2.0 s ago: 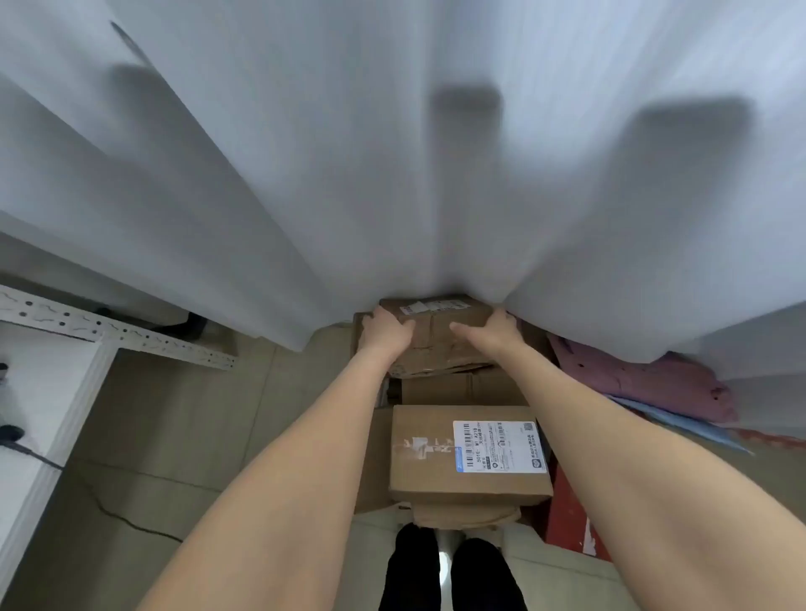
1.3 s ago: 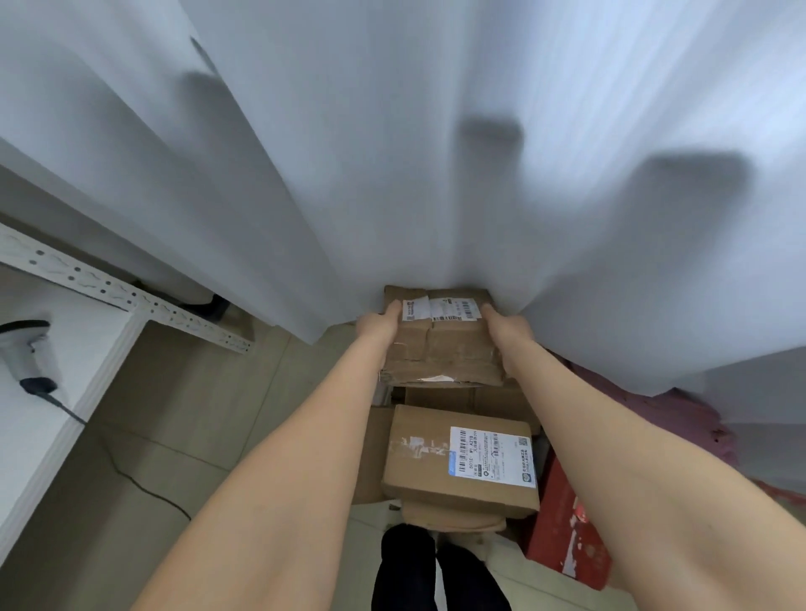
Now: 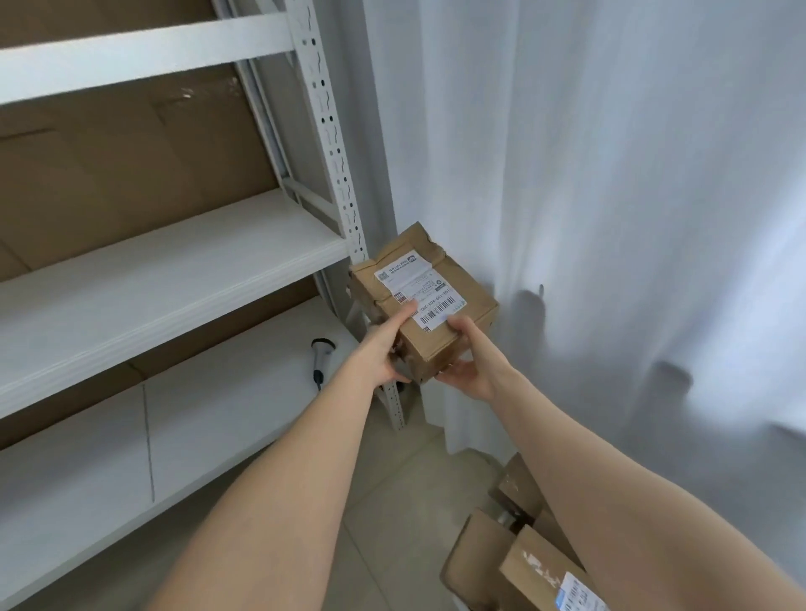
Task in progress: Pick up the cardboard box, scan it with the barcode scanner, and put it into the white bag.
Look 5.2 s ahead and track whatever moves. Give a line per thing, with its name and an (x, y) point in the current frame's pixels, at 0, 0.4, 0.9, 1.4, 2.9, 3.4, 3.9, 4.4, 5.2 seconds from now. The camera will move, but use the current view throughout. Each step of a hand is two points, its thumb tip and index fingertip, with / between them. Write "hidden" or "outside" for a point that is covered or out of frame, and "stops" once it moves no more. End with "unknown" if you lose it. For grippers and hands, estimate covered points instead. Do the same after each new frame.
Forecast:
worn cardboard box with white label: (422, 300) (326, 349) (288, 369) (267, 358) (302, 354) (325, 353) (315, 356) (286, 358) (285, 355)
corded barcode scanner: (321, 358) (321, 358) (321, 358) (321, 358) (355, 351) (397, 348) (379, 371) (343, 397) (340, 393)
left hand: (424, 303)/(416, 317) (313, 343)/(311, 359) (269, 364)/(269, 382) (257, 361)/(253, 364) (287, 349)/(289, 359) (311, 351)/(305, 358) (301, 362)/(293, 363) (271, 365)/(264, 362) (270, 362)/(260, 357)
right hand: (440, 323)/(439, 327) (353, 329)/(361, 356) (299, 357)/(319, 376) (314, 350)/(337, 353) (343, 370)/(346, 365) (371, 362)/(387, 355) (350, 366)/(359, 370) (313, 397)/(323, 401) (309, 393)/(317, 399)

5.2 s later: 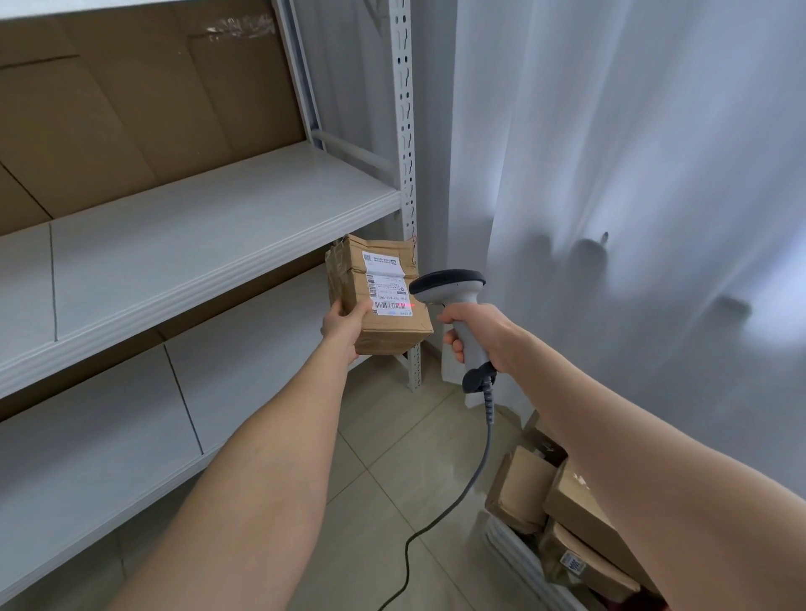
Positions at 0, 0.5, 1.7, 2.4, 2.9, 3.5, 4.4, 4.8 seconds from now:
worn cardboard box with white label: (380, 294) (377, 293) (284, 341) (42, 604) outside outside outside outside
corded barcode scanner: (461, 321) (452, 319) (359, 345) (173, 515) outside (172, 609) (182, 597) (201, 551)
left hand: (371, 299)/(351, 298) (367, 298)/(347, 297) (271, 343)/(253, 355) outside outside outside outside (159, 542)/(166, 522)
right hand: (438, 320)/(442, 326) (429, 318)/(435, 320) (335, 346)/(344, 346) (136, 543)/(158, 525) outside outside (169, 610)/(172, 606) (186, 551)/(190, 556)

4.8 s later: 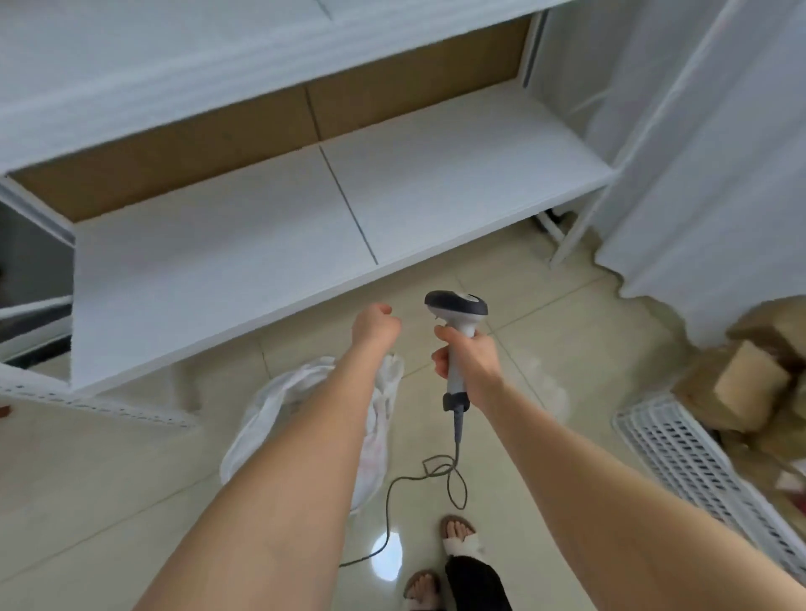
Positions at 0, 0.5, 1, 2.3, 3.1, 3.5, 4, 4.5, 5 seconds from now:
corded barcode scanner: (457, 340) outside outside outside outside outside outside outside outside
left hand: (392, 323)/(389, 308) (727, 320)/(711, 294) outside outside outside outside outside outside outside
right hand: (436, 336)/(442, 342) outside outside outside outside outside outside outside outside

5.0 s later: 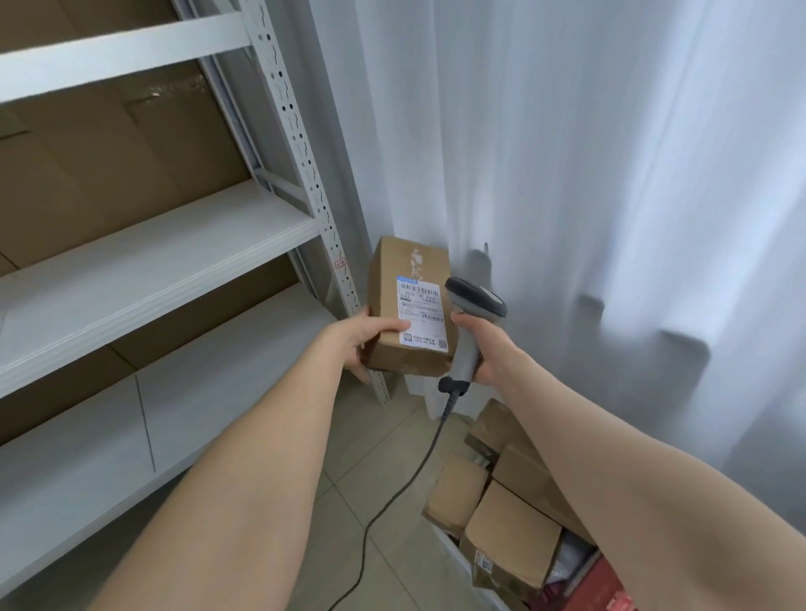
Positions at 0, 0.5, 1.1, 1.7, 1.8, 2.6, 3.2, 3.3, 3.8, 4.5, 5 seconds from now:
cardboard box with blue-and-white label: (412, 306) (401, 302) (371, 304) (351, 308) (347, 309) (176, 426) outside outside outside outside outside
corded barcode scanner: (470, 329) (463, 326) (448, 337) (425, 341) (421, 342) (248, 397) outside outside outside outside outside
left hand: (411, 331)/(387, 313) (397, 332)/(370, 312) (369, 334)/(350, 316) (348, 336)/(333, 317) (347, 337)/(330, 318) (195, 458)/(166, 451) outside outside outside outside outside
right hand: (446, 320)/(448, 321) (445, 325)/(446, 325) (430, 335)/(431, 335) (407, 340)/(406, 339) (402, 342)/(402, 341) (226, 409)/(230, 408) outside outside outside outside outside

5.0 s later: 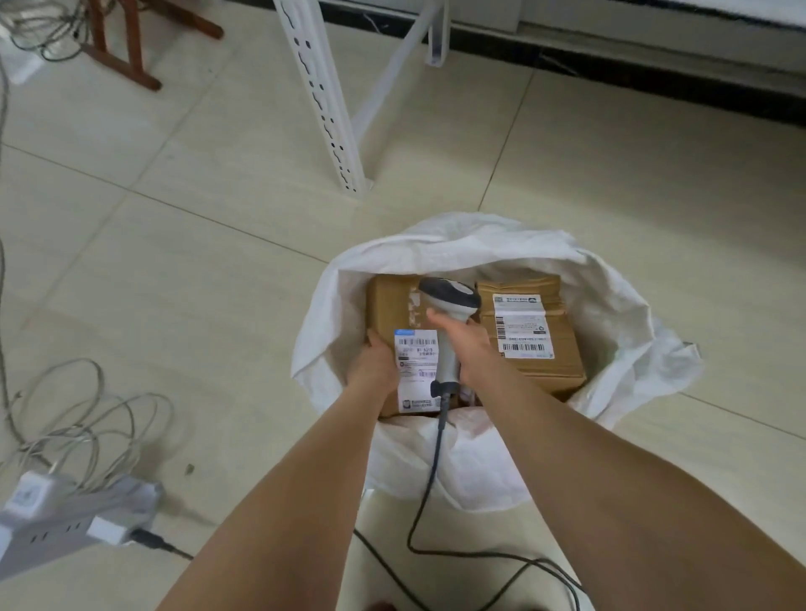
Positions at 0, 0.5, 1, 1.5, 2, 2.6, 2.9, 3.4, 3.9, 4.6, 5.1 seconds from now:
cardboard box with blue-and-white label: (405, 340) (457, 364) (457, 364) hidden hidden hidden hidden hidden hidden hidden hidden
corded barcode scanner: (450, 329) (531, 309) hidden hidden hidden hidden hidden hidden hidden hidden hidden
left hand: (392, 362)/(363, 328) (436, 282)/(430, 278) unknown
right hand: (424, 311)/(444, 320) (491, 291)/(508, 303) unknown

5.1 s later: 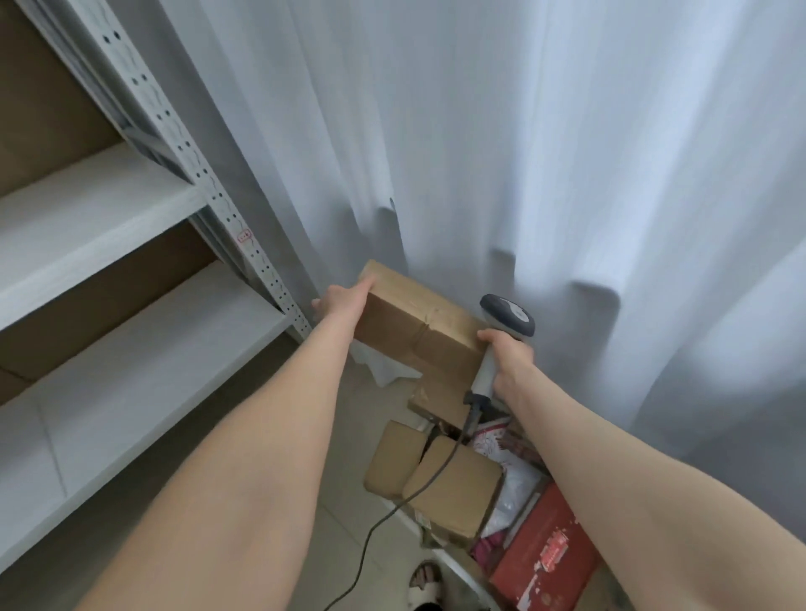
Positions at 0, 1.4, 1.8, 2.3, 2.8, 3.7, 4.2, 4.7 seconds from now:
long narrow cardboard box: (419, 324) (322, 326) (313, 303) (325, 286) (319, 282) (313, 244) (309, 259) (285, 264)
corded barcode scanner: (497, 340) (402, 289) (395, 288) (393, 277) (381, 296) (379, 295) (346, 294) (321, 295)
left hand: (372, 274)/(350, 293) (324, 263)/(326, 282) (318, 300)/(303, 242) (323, 303)/(300, 220) (297, 260)/(305, 253) (315, 299)/(309, 288) (308, 317)/(301, 296) (289, 322)/(282, 301)
right hand: (475, 333)/(493, 339) (377, 262)/(381, 273) (368, 264)/(377, 269) (356, 274)/(380, 267) (352, 259)/(354, 275) (360, 287)/(360, 288) (324, 289)/(327, 290) (300, 287)/(301, 290)

